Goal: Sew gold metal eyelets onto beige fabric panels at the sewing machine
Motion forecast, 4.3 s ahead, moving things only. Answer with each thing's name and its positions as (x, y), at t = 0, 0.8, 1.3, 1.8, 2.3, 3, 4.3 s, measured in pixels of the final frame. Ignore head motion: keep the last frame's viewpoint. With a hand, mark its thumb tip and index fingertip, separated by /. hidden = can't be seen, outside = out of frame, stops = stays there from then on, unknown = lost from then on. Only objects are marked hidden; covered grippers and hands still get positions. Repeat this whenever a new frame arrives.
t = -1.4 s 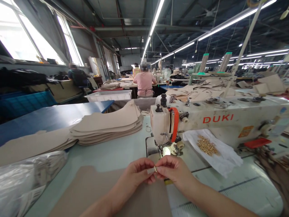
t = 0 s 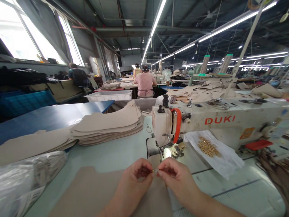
beige fabric panel: (106, 190) (106, 190) (110, 196) (111, 196) (113, 193) (114, 186) (116, 184)
gold metal eyelet: (154, 171) (158, 170) (153, 165) hidden hidden hidden hidden
small beige fabric strip: (156, 172) (161, 168) (158, 163) hidden hidden hidden hidden
left hand: (153, 175)/(151, 173) (151, 174)/(154, 168) (151, 177)/(157, 164) (157, 167)/(160, 173) (156, 167)/(160, 174) (157, 166)/(158, 173) (162, 166)/(162, 171)
right hand: (161, 174)/(159, 174) (166, 171)/(165, 174) (160, 167)/(162, 172) (161, 166)/(162, 171) (165, 166)/(164, 171) (164, 190)/(165, 187) (164, 190)/(162, 188)

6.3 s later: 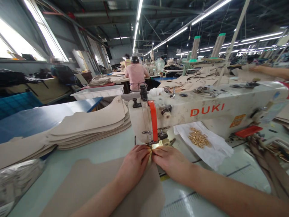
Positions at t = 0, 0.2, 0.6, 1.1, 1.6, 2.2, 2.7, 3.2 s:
beige fabric panel: (105, 180) (103, 182) (101, 186) (104, 179) (109, 176) (103, 178) outside outside
left hand: (151, 153)/(154, 154) (150, 153)/(153, 154) (148, 159)/(152, 153) (148, 159)/(153, 152) (149, 158)/(153, 152) (148, 158)/(152, 151) (137, 216)/(137, 180) outside
right hand: (156, 162)/(153, 161) (156, 163)/(153, 161) (156, 170)/(155, 169) (155, 168)/(155, 168) (155, 166)/(156, 165) (155, 168)/(154, 167) (149, 186)/(147, 184) (150, 184)/(143, 181)

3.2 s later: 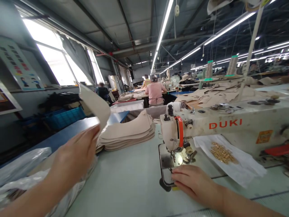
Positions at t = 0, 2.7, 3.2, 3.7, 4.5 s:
beige fabric panel: (96, 107) (126, 128) stops
beige fabric panel: hidden hidden (128, 213) (131, 211) (126, 189)
left hand: (95, 138)/(98, 123) (44, 201)/(51, 201) (42, 195)/(48, 197) (30, 198)/(36, 197) (165, 171)/(164, 167)

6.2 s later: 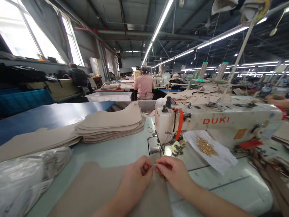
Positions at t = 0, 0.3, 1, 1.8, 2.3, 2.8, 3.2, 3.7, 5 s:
small beige fabric strip: (152, 166) (154, 168) (153, 165) (155, 169) (157, 167) (156, 166) (158, 167) (159, 168) hidden
left hand: (151, 169)/(150, 173) (155, 170)/(154, 174) (157, 164)/(155, 163) (154, 173)/(154, 173) (158, 170)/(153, 169) (154, 170)/(152, 169) (157, 168)/(158, 172) (156, 170)/(157, 175) (158, 162)/(159, 168)
right hand: (158, 167)/(154, 167) (162, 170)/(156, 170) (157, 165)/(159, 164) (162, 172)/(161, 175) (161, 168)/(161, 173) (160, 169)/(159, 169) (161, 170)/(159, 172) (161, 171)/(160, 174) (160, 162)/(160, 164)

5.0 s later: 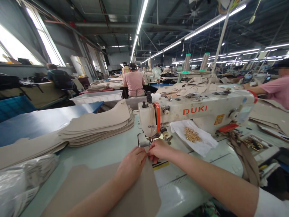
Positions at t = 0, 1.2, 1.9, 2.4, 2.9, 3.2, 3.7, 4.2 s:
beige fabric panel: (103, 183) (104, 177) stops
right hand: (149, 155)/(149, 157) (151, 175)/(151, 174) (151, 176)/(151, 177) (151, 176)/(151, 176) (151, 175)/(151, 176) (151, 176)/(151, 176) (151, 171)/(150, 167) (150, 172)/(148, 167)

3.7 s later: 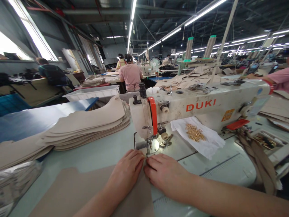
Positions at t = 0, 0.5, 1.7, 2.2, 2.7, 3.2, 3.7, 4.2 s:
beige fabric panel: (95, 186) (93, 188) (94, 188) (97, 188) (105, 173) (106, 171) (104, 176) (103, 175)
left hand: (144, 159)/(146, 162) (144, 159)/(146, 164) (143, 160)/(147, 163) (146, 160)/(150, 161) (149, 150)/(153, 151) (150, 148)/(153, 149) (147, 154)/(152, 148) (147, 155)/(151, 148)
right hand: (148, 178)/(147, 173) (148, 178)/(145, 173) (147, 174)/(147, 172) (151, 170)/(150, 168) (155, 160)/(152, 158) (155, 158)/(151, 157) (154, 163)/(153, 162) (154, 162)/(154, 163)

